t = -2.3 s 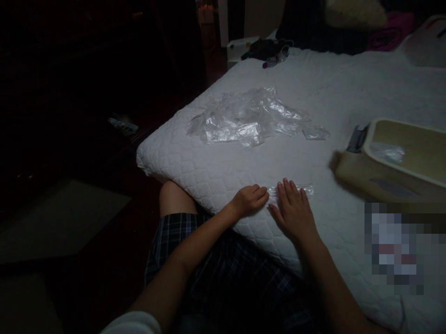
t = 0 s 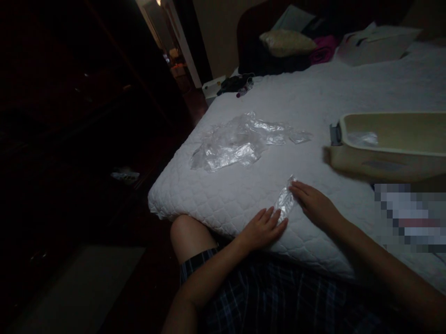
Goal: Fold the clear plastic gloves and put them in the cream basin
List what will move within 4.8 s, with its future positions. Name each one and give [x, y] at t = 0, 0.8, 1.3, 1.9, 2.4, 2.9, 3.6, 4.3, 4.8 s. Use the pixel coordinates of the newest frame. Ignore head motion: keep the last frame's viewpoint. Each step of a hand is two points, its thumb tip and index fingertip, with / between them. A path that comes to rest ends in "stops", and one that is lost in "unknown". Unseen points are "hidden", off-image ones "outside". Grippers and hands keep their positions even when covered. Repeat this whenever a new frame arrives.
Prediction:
clear plastic glove: [285, 200] [293, 204] [295, 203] [294, 200] [294, 192] [294, 189] [290, 190] [289, 190] [283, 188]
left hand: [278, 232]/[286, 222] [277, 212]/[284, 207] [277, 206]/[287, 198] [280, 208]/[286, 202] [280, 208]/[287, 202] [280, 209]/[286, 204] [279, 208]/[287, 200] [280, 209]/[289, 202] [282, 210]/[285, 204]
right hand: [299, 197]/[288, 189] [305, 204]/[293, 197] [303, 209]/[294, 203] [305, 210]/[297, 202] [299, 198]/[301, 205] [296, 193]/[303, 190] [295, 195]/[300, 188] [295, 190]/[300, 187] [284, 208]/[277, 191]

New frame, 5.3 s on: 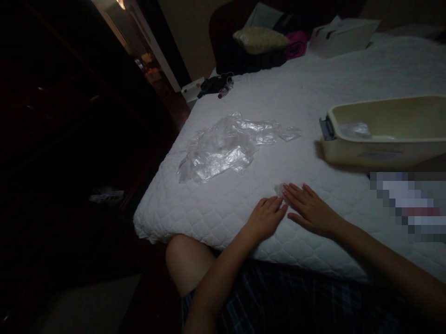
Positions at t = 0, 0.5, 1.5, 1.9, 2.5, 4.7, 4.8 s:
clear plastic glove: [282, 192] [289, 195] [289, 192] [291, 197] [291, 197] hidden [357, 130]
left hand: [282, 215]/[286, 206] [280, 215]/[285, 206] [282, 201]/[285, 197] [279, 201]/[280, 200] [283, 197]/[281, 199] [285, 206]/[286, 205] [286, 207]/[286, 206]
right hand: [288, 214]/[282, 192] [294, 207]/[287, 186] [300, 203]/[293, 190] [298, 199]/[295, 186] [297, 194]/[297, 187] unknown

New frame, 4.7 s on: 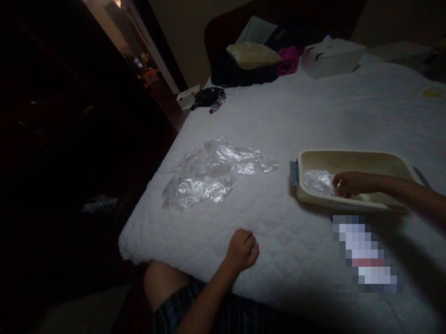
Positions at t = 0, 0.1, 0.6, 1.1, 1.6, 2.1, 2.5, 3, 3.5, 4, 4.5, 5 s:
clear plastic glove: hidden hidden hidden [218, 183] [227, 187] [228, 219] [242, 237] [244, 252] [240, 254] [242, 258] [238, 257] [236, 259]
left hand: [255, 244]/[257, 243] [256, 244]/[257, 243] [236, 231]/[239, 229] [221, 190]/[222, 186] [219, 192]/[222, 191] [223, 215]/[228, 222] [233, 247]/[238, 245] [233, 248]/[229, 234] [229, 248]/[225, 243] [227, 253]/[226, 247] [222, 255]/[216, 242] [225, 253]/[220, 244]

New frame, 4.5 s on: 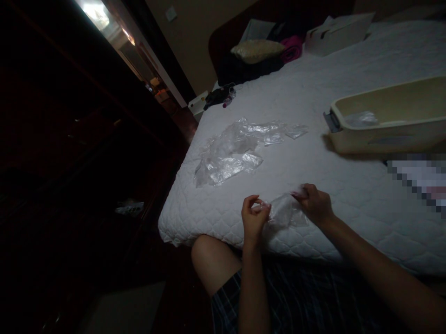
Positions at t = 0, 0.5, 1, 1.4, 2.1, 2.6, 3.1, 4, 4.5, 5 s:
clear plastic glove: [286, 211] [285, 210] [284, 213] [269, 196] [280, 201] [298, 190] [300, 199] [303, 199] [303, 200] [307, 200]
left hand: [272, 204]/[260, 199] [272, 206]/[267, 194] [273, 207]/[275, 207] [258, 200]/[255, 204] [273, 204]/[262, 209] [277, 211]/[268, 201] [271, 206]/[269, 203] [281, 216]/[283, 211] stops
right hand: [291, 193]/[299, 189] [292, 199]/[292, 202] [289, 200]/[290, 196] [288, 200]/[291, 193] [293, 182]/[291, 187] [307, 166]/[307, 169] [298, 166]/[304, 164] [277, 192]/[275, 179] [293, 183]/[287, 170] [310, 166]/[305, 161]

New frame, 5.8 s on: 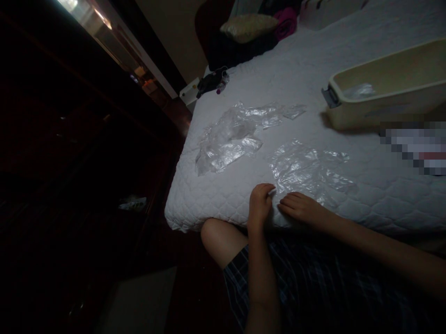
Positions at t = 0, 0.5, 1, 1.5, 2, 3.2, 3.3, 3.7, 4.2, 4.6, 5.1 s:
left hand: [266, 195]/[277, 189] [272, 195]/[280, 190] [276, 194]/[279, 191] [283, 188]/[278, 185] [280, 185]/[276, 183] [287, 196]/[289, 194] [287, 196]/[289, 194] [288, 196]/[289, 193] [286, 194]/[287, 193] stops
right hand: [285, 208]/[277, 210] [285, 201]/[280, 204] [291, 183]/[288, 176] [294, 179]/[291, 175] [295, 177]/[293, 177] [302, 197]/[291, 195] [302, 197]/[292, 195] [300, 198]/[293, 196] [295, 185]/[294, 181] [294, 184]/[289, 183] [294, 187]/[290, 185]

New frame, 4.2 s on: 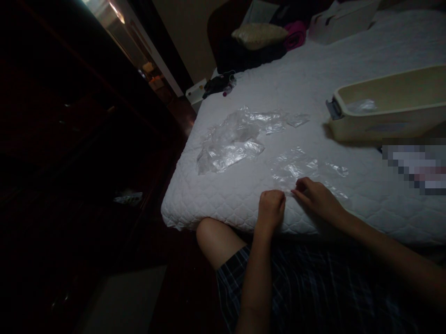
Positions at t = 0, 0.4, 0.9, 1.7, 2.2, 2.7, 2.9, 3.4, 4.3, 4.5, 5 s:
left hand: [285, 199]/[286, 198] [287, 199]/[289, 196] [284, 199]/[286, 195] [289, 201]/[292, 192] [289, 201]/[292, 192] [292, 202]/[296, 196] [292, 203]/[297, 197] [293, 202]/[297, 193] [290, 202]/[296, 196] [294, 203]/[297, 198] [292, 202]/[292, 202]
right hand: [294, 190]/[293, 187] [293, 190]/[288, 189] [293, 193]/[289, 191] [322, 200]/[312, 196] [322, 203]/[308, 199] [309, 195]/[305, 194] [306, 191]/[304, 186] [303, 188]/[301, 184] [297, 186]/[292, 185] [297, 186]/[293, 186] [315, 183]/[307, 179]

